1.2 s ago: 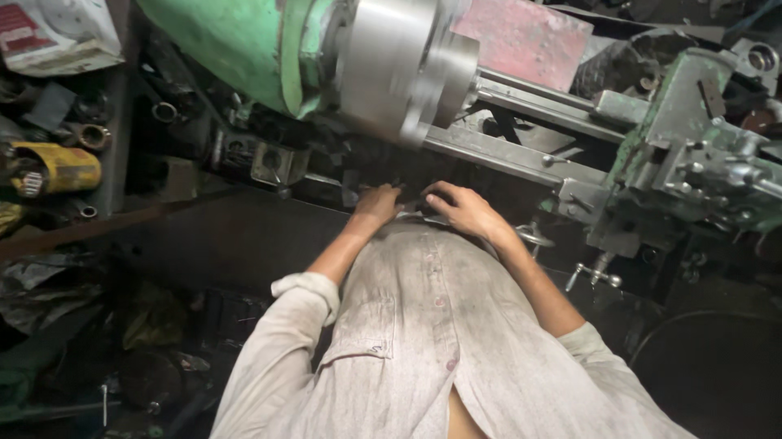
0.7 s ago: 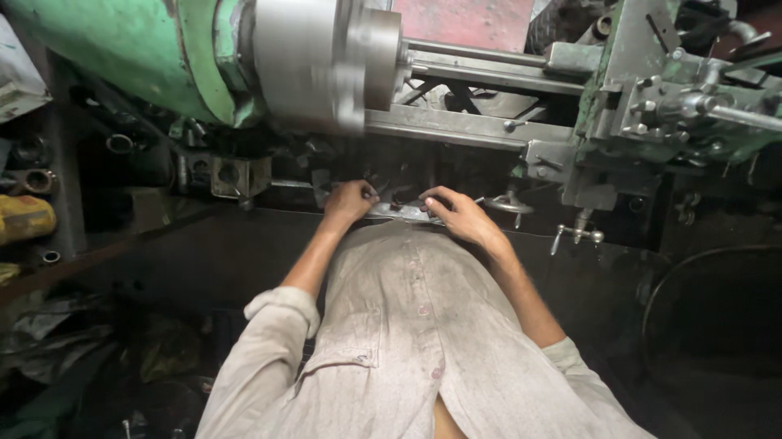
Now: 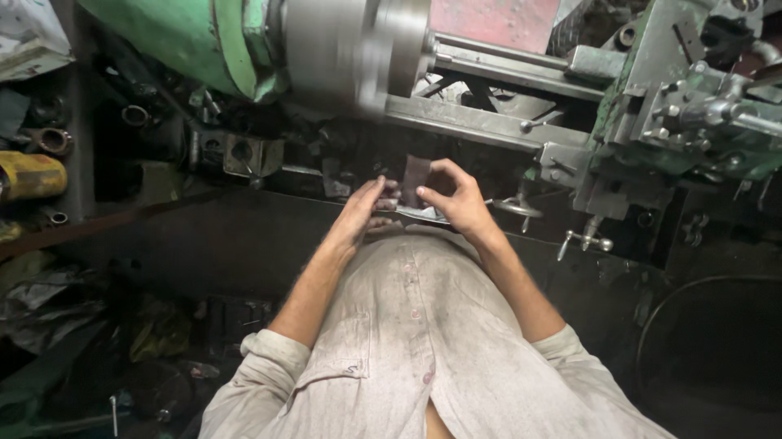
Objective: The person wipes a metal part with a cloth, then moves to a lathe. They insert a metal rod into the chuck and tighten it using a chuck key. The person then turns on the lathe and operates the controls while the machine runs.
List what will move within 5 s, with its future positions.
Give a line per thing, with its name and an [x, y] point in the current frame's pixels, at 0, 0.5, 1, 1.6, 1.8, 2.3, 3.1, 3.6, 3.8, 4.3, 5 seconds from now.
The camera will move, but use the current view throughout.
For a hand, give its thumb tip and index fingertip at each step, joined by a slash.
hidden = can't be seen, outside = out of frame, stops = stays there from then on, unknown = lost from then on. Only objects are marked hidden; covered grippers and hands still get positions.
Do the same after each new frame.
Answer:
dark strip of emery cloth: [415, 180] [409, 185] [457, 135] [443, 77] [449, 82] [446, 80] stops
left hand: [382, 180]/[396, 187] [414, 190]/[415, 175] [307, 156]/[304, 145] [262, 112]/[214, 96] [262, 117]/[223, 101] [252, 127]/[217, 118] [262, 131]/[226, 121] [263, 126]/[219, 117] [260, 125]/[215, 115] [247, 121]/[214, 104] [245, 123]/[209, 106]
right hand: [421, 192]/[420, 176] [406, 179]/[409, 161] [461, 113]/[451, 102] [442, 65]/[443, 46] stops

